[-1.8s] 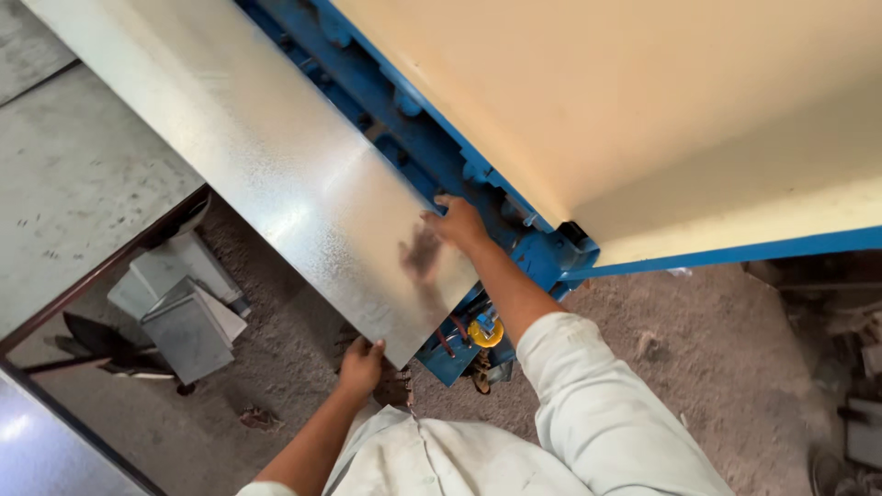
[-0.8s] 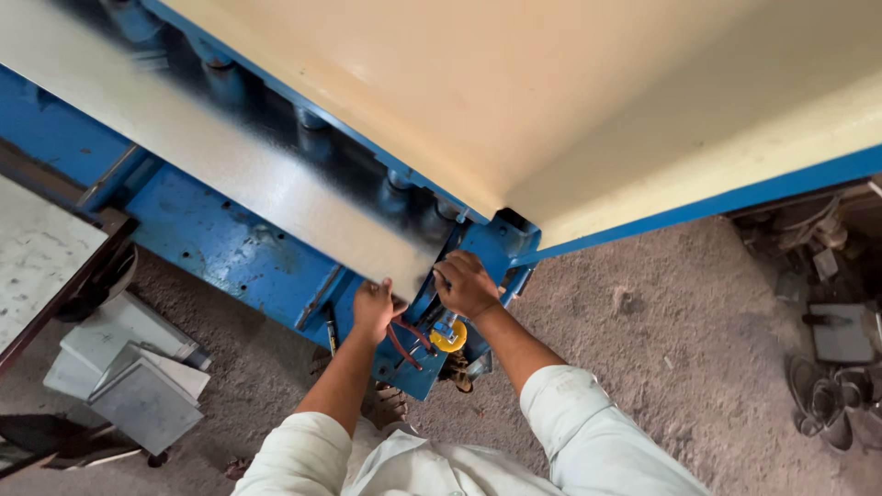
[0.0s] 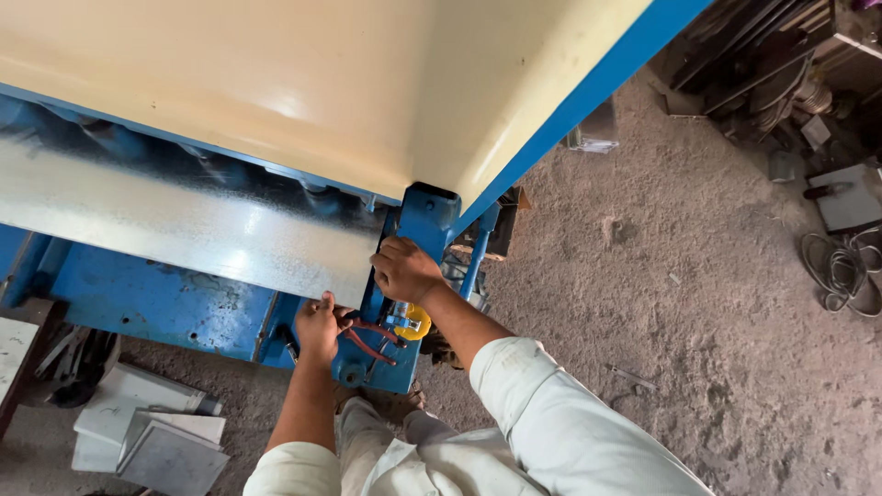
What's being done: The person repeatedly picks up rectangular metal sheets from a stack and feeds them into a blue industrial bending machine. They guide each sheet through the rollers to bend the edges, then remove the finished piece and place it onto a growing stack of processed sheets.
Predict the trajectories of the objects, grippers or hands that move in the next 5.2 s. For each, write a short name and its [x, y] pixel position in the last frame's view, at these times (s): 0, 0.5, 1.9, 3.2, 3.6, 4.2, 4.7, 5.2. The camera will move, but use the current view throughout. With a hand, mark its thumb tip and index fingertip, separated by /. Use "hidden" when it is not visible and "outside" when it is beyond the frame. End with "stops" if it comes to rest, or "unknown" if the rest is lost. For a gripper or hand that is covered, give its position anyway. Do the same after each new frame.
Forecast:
long galvanized metal sheet: [193, 214] [182, 205] [93, 212] [99, 212] [97, 211] [171, 249] [98, 421] outside
left hand: [328, 290]/[332, 300] [326, 286]/[332, 295] [345, 289]/[349, 291] [345, 292]/[347, 293] [344, 295]/[347, 297] [347, 305]/[346, 306] [288, 443]/[287, 424] outside
right hand: [382, 267]/[379, 266] [383, 264]/[381, 262] [388, 266]/[386, 258] [393, 266]/[388, 255] [394, 269]/[387, 253] [388, 270]/[384, 247] [359, 271]/[364, 256] [220, 452]/[231, 458]

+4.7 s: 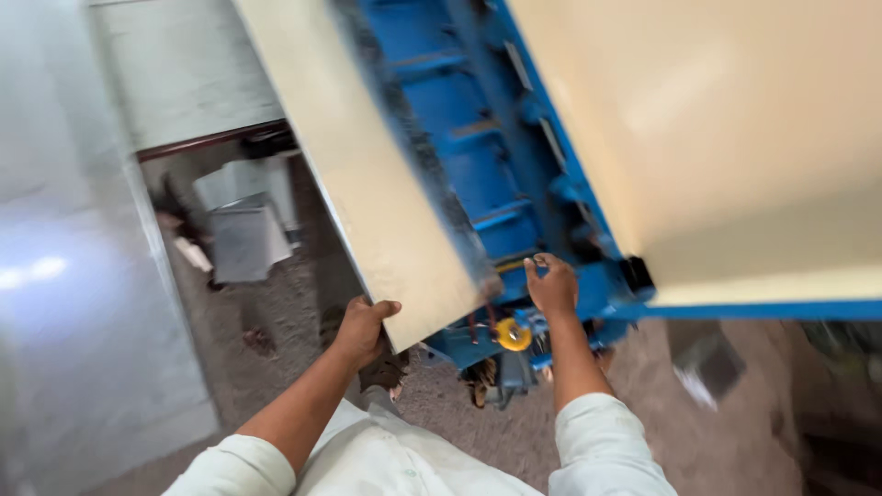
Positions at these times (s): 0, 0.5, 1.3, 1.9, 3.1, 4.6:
long galvanized metal sheet: [369, 172] [179, 166] outside outside outside outside
long galvanized metal sheet: [83, 262] [83, 262] [83, 262] [83, 262] [83, 262] [117, 201]
left hand: [397, 303]/[401, 292] [203, 330]/[216, 318] outside outside outside [115, 397]/[148, 383]
right hand: [523, 259]/[532, 254] [342, 265]/[341, 276] outside outside outside [282, 303]/[289, 302]

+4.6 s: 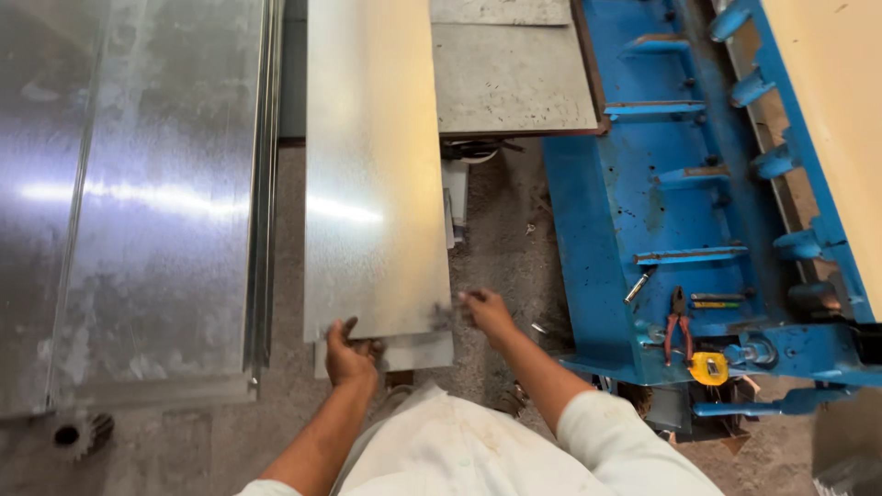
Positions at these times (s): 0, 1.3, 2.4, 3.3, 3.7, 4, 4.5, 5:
long galvanized metal sheet: [375, 172] [573, 159] [678, 151] [691, 166] [685, 155] [675, 146] [671, 145] [669, 124]
left hand: [333, 324]/[352, 322] [538, 291]/[540, 288] [636, 285]/[632, 289] [642, 283]/[632, 278] [636, 286]/[625, 285] [635, 294]/[621, 294] stops
right hand: [463, 294]/[462, 295] [640, 287]/[661, 277] [683, 315]/[687, 314] [697, 320]/[701, 318] [690, 318]/[694, 319] [679, 323]/[688, 322] [673, 330]/[677, 306] [683, 335]/[672, 311]

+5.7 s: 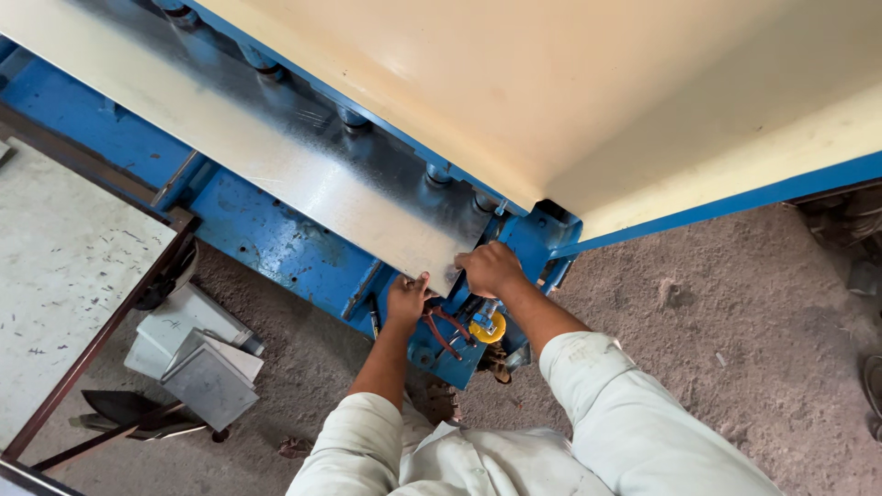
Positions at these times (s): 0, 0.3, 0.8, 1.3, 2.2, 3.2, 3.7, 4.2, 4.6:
long galvanized metal sheet: [262, 145] [270, 145] [323, 181] [337, 193] [276, 281] outside outside outside outside
left hand: [426, 273]/[423, 280] [426, 273]/[424, 278] [428, 272]/[424, 281] [428, 274]/[426, 279] [376, 370]/[364, 351] outside outside outside outside
right hand: [480, 276]/[461, 268] [479, 276]/[460, 269] [481, 274]/[464, 265] [482, 275]/[463, 266] [440, 246]/[440, 232] outside outside outside outside

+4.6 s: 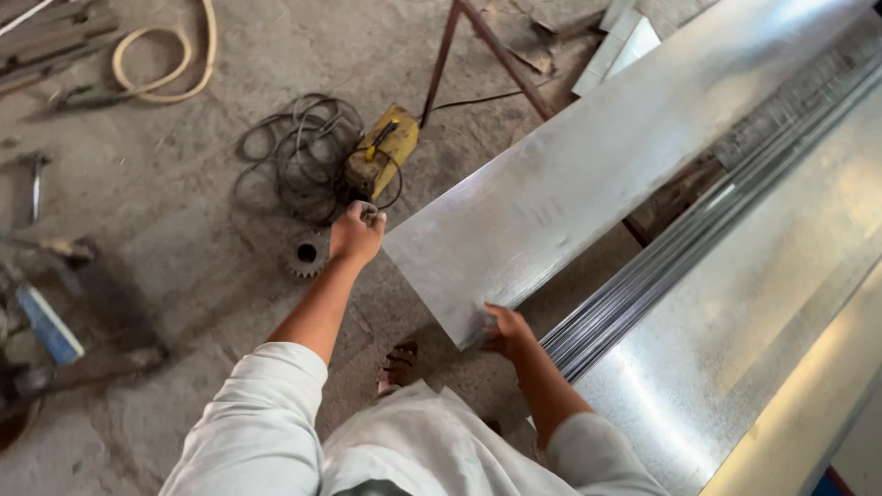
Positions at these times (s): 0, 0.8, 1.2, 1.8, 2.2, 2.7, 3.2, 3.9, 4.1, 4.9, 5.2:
long galvanized metal sheet: [606, 158] [510, 196] [510, 196] [510, 196] [510, 196] [510, 196] [510, 196] [510, 196] hidden hidden hidden
long galvanized metal sheet with AM/NS INDIA stamp: [806, 406] [806, 406] [806, 406] [806, 406] [640, 425] [675, 459] outside outside outside outside outside
left hand: [385, 218]/[372, 214] [393, 205]/[383, 194] [391, 206]/[384, 181] outside/[527, 479] [487, 445]/[489, 410] outside/[511, 490] outside outside outside outside outside
right hand: [487, 304]/[491, 315] [495, 386]/[490, 380] [478, 386]/[475, 377] outside outside outside outside outside outside outside outside

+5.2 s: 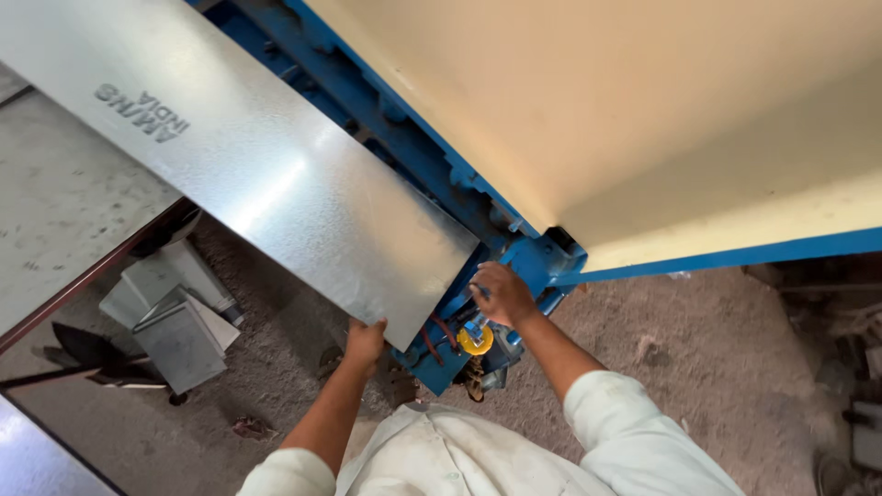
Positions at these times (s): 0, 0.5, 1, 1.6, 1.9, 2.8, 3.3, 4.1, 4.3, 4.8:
long galvanized metal sheet with AM/NS INDIA stamp: [255, 158] [303, 134] [337, 135] [356, 139] [358, 138] [321, 121] [320, 118] [320, 119] [320, 119] [328, 116]
left hand: [384, 317]/[373, 305] [409, 276]/[402, 267] [412, 261]/[408, 255] [417, 253]/[413, 262] [413, 254]/[409, 262] [420, 270]/[422, 271] [420, 267]/[422, 269] [420, 266]/[422, 266] [419, 265]/[421, 266] [416, 267]/[415, 262]

